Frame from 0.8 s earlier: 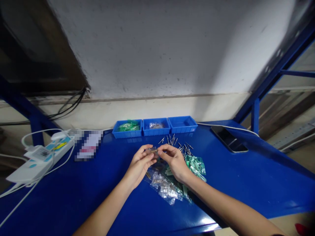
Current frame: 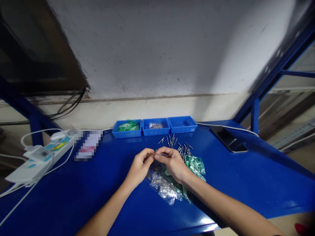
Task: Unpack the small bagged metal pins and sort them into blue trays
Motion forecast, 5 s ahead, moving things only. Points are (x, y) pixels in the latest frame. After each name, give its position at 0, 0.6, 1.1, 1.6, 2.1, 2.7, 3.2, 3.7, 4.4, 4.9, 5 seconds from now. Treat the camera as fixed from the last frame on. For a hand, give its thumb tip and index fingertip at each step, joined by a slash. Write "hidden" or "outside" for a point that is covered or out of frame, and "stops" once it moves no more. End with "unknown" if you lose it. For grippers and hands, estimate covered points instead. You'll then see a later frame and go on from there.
small bag of green parts: (155, 155) (155, 156) (155, 158) (154, 155) (153, 156) (152, 149) (154, 153) (145, 119) hidden hidden hidden
small bag of green parts: hidden hidden hidden hidden hidden (152, 156) (152, 156) (152, 156) (150, 146) (163, 144) (161, 144)
left hand: (155, 155)/(155, 154) (152, 157)/(155, 158) (152, 159)/(155, 158) (151, 158)/(154, 160) (150, 153)/(152, 150) (149, 151)/(150, 150) (151, 151)/(155, 152) (148, 123)/(148, 121) (151, 150)/(147, 149) (160, 158)/(162, 153) (154, 149)/(159, 148)
right hand: (155, 157)/(157, 155) (155, 158)/(158, 156) (155, 158)/(155, 160) (156, 158)/(156, 160) (159, 159)/(158, 164) (157, 155)/(155, 155) (162, 155)/(157, 156) (166, 148)/(162, 146) (164, 145)/(162, 144) (169, 143)/(167, 140) (169, 146)/(166, 146)

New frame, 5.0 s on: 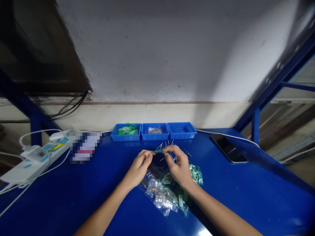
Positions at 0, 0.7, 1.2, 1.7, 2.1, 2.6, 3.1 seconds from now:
small bag of green parts: (158, 152) (128, 129) (132, 128) hidden hidden hidden hidden
clear bag of metal pins: hidden (150, 170) (150, 170) (150, 170) (150, 164) (159, 157) (158, 157)
left hand: (152, 157)/(157, 155) (124, 125)/(129, 125) (126, 127)/(131, 126) (136, 133)/(137, 127) (148, 161)/(147, 160) (153, 161)/(157, 163) (151, 160)/(155, 160)
right hand: (167, 154)/(163, 153) (167, 154)/(163, 152) (168, 152)/(165, 150) (165, 153)/(163, 153) (162, 155)/(160, 156) (162, 158)/(159, 152) (161, 155)/(158, 160)

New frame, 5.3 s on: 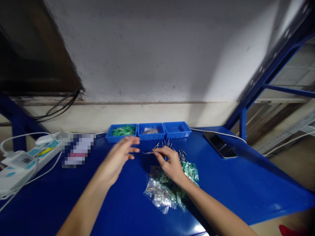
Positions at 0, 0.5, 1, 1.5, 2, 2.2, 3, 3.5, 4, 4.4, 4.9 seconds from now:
clear bag of metal pins: (149, 153) (149, 155) (154, 150) (160, 130) (150, 153) (151, 151) (151, 152) (146, 153) (149, 152) (147, 153) (158, 146)
right hand: (157, 153)/(151, 153) (158, 153)/(154, 146) (161, 154)/(157, 150) (160, 139)/(158, 131) (151, 152)/(149, 158) (154, 152)/(151, 153) (154, 151)/(152, 155) (154, 157)/(148, 155) (154, 154)/(150, 152) (152, 155)/(149, 156) (162, 146)/(160, 145)

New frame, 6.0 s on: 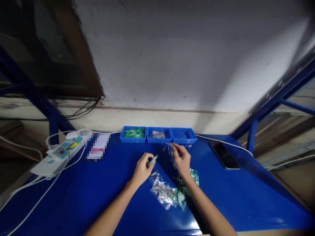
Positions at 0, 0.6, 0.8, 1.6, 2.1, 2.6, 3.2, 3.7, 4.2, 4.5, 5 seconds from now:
clear bag of metal pins: (171, 148) (181, 134) (192, 133) (161, 133) (161, 133) (161, 133) (161, 133) (161, 133) (161, 133) (161, 133) hidden
small bag of green parts: (153, 160) (150, 158) (151, 157) (151, 154) (156, 153) (155, 155) (153, 154) (156, 153) (154, 154) (157, 150) (136, 134)
left hand: (154, 161)/(154, 160) (153, 160)/(150, 159) (153, 159)/(152, 155) (151, 158)/(153, 155) (146, 152)/(149, 152) (152, 161)/(153, 162) (151, 157)/(151, 156) (148, 154)/(152, 157) (149, 157)/(151, 158) (155, 164)/(157, 159) (155, 169)/(158, 168)
right hand: (174, 147)/(172, 144) (186, 141)/(184, 137) (194, 141)/(195, 136) (162, 152)/(161, 149) (162, 156)/(159, 155) (158, 156)/(156, 159) (159, 162)/(155, 159) (160, 157)/(156, 155) (158, 158)/(155, 160) (162, 153)/(161, 154) (138, 135)/(136, 135)

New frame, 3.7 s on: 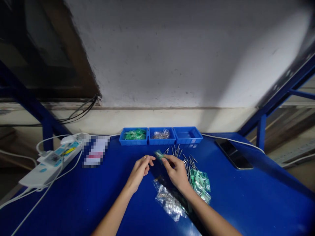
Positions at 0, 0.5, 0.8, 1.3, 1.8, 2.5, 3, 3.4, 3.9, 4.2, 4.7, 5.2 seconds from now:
small bag of green parts: (159, 155) (157, 157) (160, 152) (136, 135) (133, 136) hidden hidden hidden hidden hidden hidden hidden
clear bag of metal pins: (158, 183) (158, 183) (158, 183) (158, 182) (147, 177) (154, 164) (155, 167) (155, 168) (153, 168) (154, 166) (153, 167) (162, 164)
left hand: (150, 157)/(155, 160) (152, 161)/(154, 161) (158, 168)/(161, 163) (159, 174)/(162, 172) (147, 168)/(148, 166) (151, 163)/(155, 161) (149, 158)/(156, 164) (154, 163)/(155, 161) (150, 158)/(155, 161) (153, 162)/(154, 160) (151, 157)/(157, 165) (158, 167)/(163, 160)
right hand: (163, 159)/(160, 158) (161, 161)/(159, 163) (166, 155)/(165, 157) (138, 136)/(136, 136) (143, 145)/(138, 137) (159, 162)/(158, 162) (167, 166)/(159, 162) (161, 167)/(156, 163) (161, 167)/(154, 162) (161, 163)/(156, 162) (162, 166)/(155, 162) (165, 158)/(158, 160)

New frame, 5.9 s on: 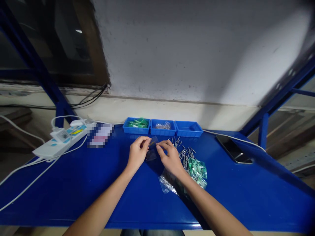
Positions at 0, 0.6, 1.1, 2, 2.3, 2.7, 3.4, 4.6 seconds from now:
clear bag of metal pins: (152, 148) (153, 153) (160, 149) (161, 143) (160, 142) (154, 149) (158, 146) (161, 144)
left hand: (151, 141)/(152, 142) (151, 141)/(153, 145) (160, 151)/(161, 152) (156, 149)/(160, 146) (158, 148)/(160, 146) (151, 140)/(154, 151) (155, 147)/(159, 144) (159, 150)/(161, 149)
right hand: (159, 147)/(154, 146) (161, 153)/(151, 147) (161, 143)/(156, 147) (163, 141)/(159, 147) (162, 143)/(158, 145) (159, 147)/(155, 147) (162, 140)/(158, 148) (162, 142)/(161, 147)

